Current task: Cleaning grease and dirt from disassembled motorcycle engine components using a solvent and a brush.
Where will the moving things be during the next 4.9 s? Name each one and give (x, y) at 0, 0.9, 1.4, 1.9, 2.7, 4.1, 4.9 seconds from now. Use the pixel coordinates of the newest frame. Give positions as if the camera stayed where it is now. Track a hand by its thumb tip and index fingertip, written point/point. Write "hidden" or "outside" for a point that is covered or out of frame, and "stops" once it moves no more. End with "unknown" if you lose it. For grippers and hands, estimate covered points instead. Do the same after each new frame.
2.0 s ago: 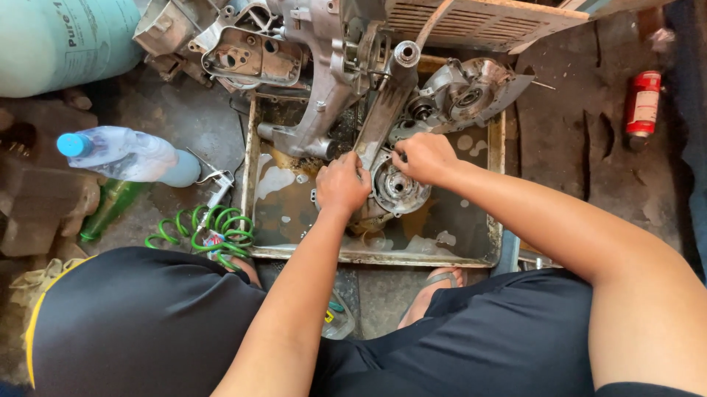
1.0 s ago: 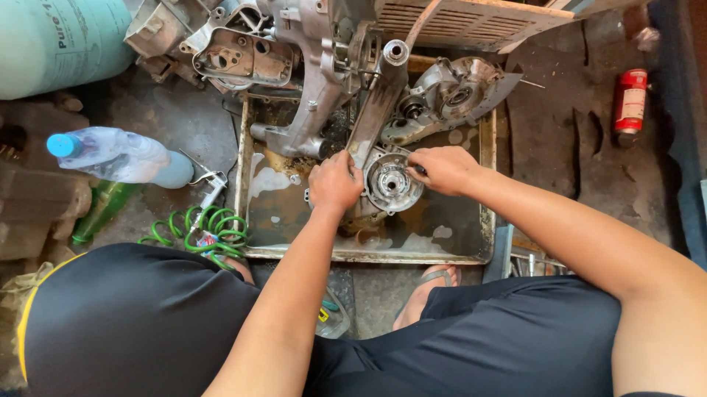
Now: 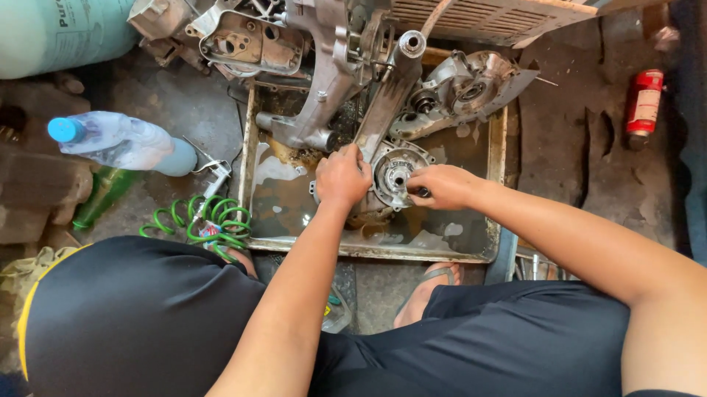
small black-handled brush: (420, 191) (411, 188) (412, 189) (411, 185) (416, 180) (426, 173) (394, 174)
right hand: (413, 198)/(416, 193) (409, 196)/(414, 193) (411, 195)/(418, 194) (408, 194)/(416, 194) (413, 187)/(419, 186) (420, 178)/(424, 173) (389, 177)/(386, 171)

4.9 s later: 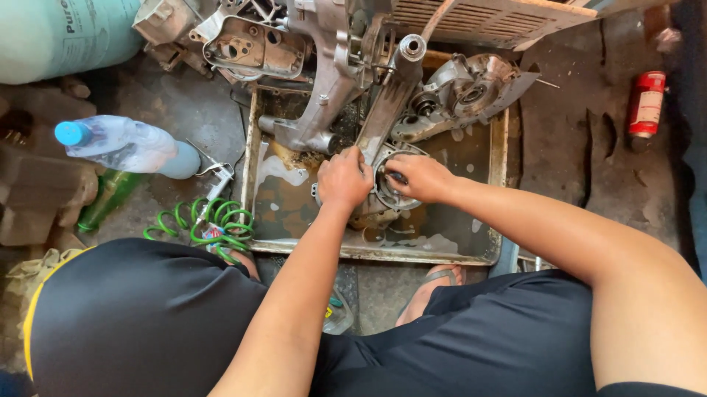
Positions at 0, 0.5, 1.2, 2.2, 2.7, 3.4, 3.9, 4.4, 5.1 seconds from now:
small black-handled brush: (395, 176) (399, 168) (406, 155) (429, 172) (429, 167) (428, 177) (417, 189) (415, 179) (416, 187)
right hand: (390, 179)/(387, 173) (390, 175)/(391, 179) (401, 160)/(404, 160) (422, 172)/(425, 174) (425, 175)/(432, 178) (423, 186)/(420, 182) (407, 196)/(411, 194) (413, 190)/(417, 186) (415, 197)/(419, 196)

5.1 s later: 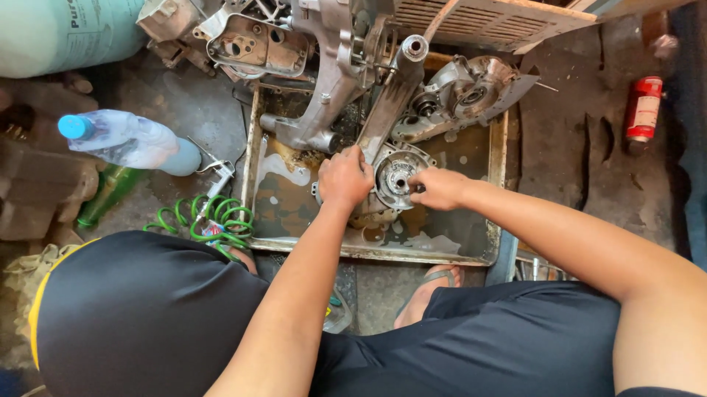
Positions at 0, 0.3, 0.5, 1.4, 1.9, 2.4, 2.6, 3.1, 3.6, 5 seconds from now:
small black-handled brush: (416, 187) (416, 188) (412, 189) (413, 191) (414, 187) (425, 175) (425, 170) (430, 168) (424, 165) (424, 165)
right hand: (415, 197)/(419, 196) (413, 198)/(419, 193) (411, 198)/(417, 195) (409, 203)/(413, 200) (409, 200)/(414, 196) (419, 182)/(426, 178) (416, 176)/(425, 174) (421, 167)/(427, 166) (417, 168)/(427, 175) (416, 166)/(426, 167)

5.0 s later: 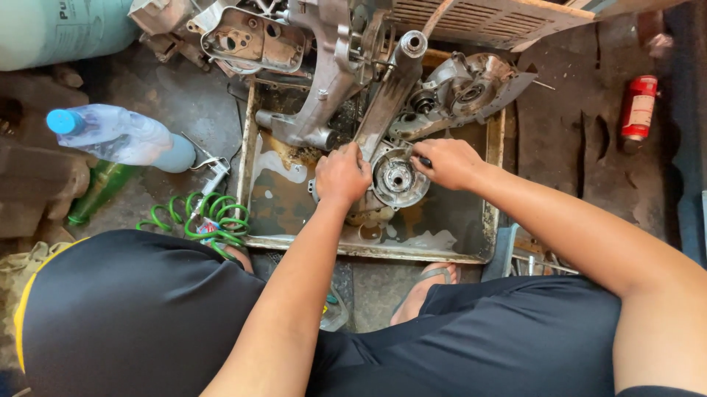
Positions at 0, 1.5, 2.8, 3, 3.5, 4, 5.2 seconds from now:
small black-handled brush: (422, 160) (422, 161) (423, 175) (423, 167) (423, 172) (429, 183) (428, 177)
left hand: (362, 162)/(357, 160) (361, 163)/(356, 161) (360, 162)/(355, 160) (361, 162)/(356, 160) (363, 162)/(356, 159) (378, 142)/(369, 142) (398, 101)/(393, 122)
right hand: (415, 161)/(424, 163) (411, 165)/(415, 169) (417, 175)/(424, 174) (416, 170)/(425, 173) (414, 178)/(415, 178) (429, 195)/(437, 186) (425, 173)/(432, 184)

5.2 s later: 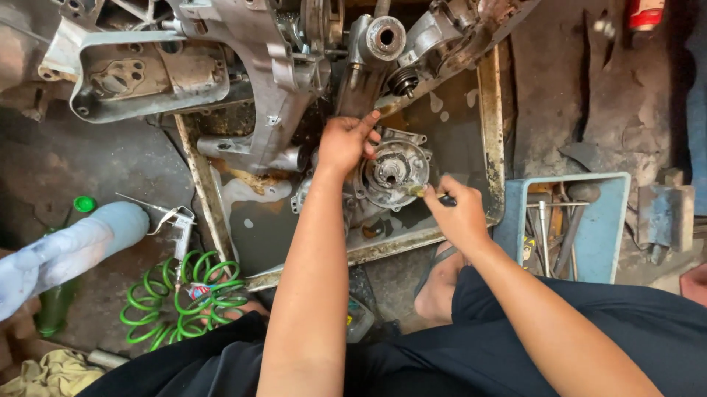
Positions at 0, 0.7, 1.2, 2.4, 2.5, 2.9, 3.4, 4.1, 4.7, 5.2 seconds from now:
small black-handled brush: (434, 196) (436, 197) (433, 187) (407, 209) (410, 204) (427, 214) (425, 204) (441, 200) (445, 200) (447, 208)
right hand: (429, 192)/(440, 204) (428, 191)/(438, 204) (424, 190)/(436, 195) (397, 224)/(404, 212) (398, 219)/(402, 200) (413, 221)/(421, 216) (418, 214)/(423, 208) (425, 205)/(430, 196) (437, 205)/(439, 202) (435, 216)/(437, 208)

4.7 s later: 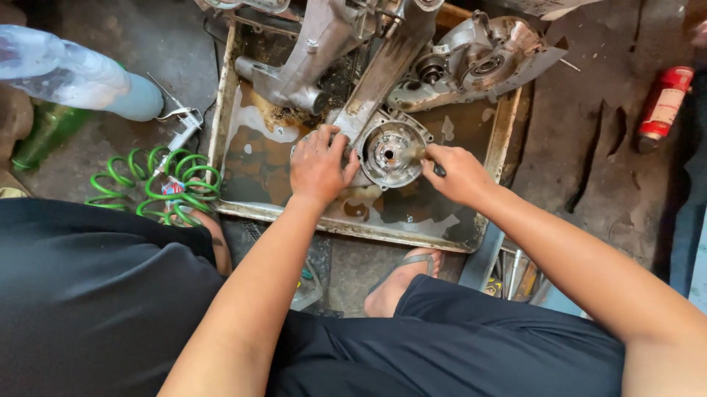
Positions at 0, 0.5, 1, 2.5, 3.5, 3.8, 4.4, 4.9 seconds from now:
small black-handled brush: (432, 165) (431, 165) (307, 127) (292, 36) (329, 172) (328, 174) (325, 179) hidden
clear plastic bottle with blue cap: (69, 74) (69, 74) (69, 74) (394, 98) (374, 108) (427, 111) (351, 114) (399, 127)
left hand: (352, 151)/(343, 146) (352, 160)/(343, 143) (316, 154)/(301, 121) (381, 133)/(347, 18) (265, 116)/(306, 75) (361, 76)/(336, 50) (267, 129)/(303, 115) (387, 101)/(329, 64)
right hand: (423, 167)/(426, 167) (418, 167)/(422, 165) (278, 139)/(300, 130) (471, 144)/(472, 164) (454, 129)/(586, 158) (527, 125)/(566, 155) (367, 142)/(471, 163) (459, 159)/(478, 179)

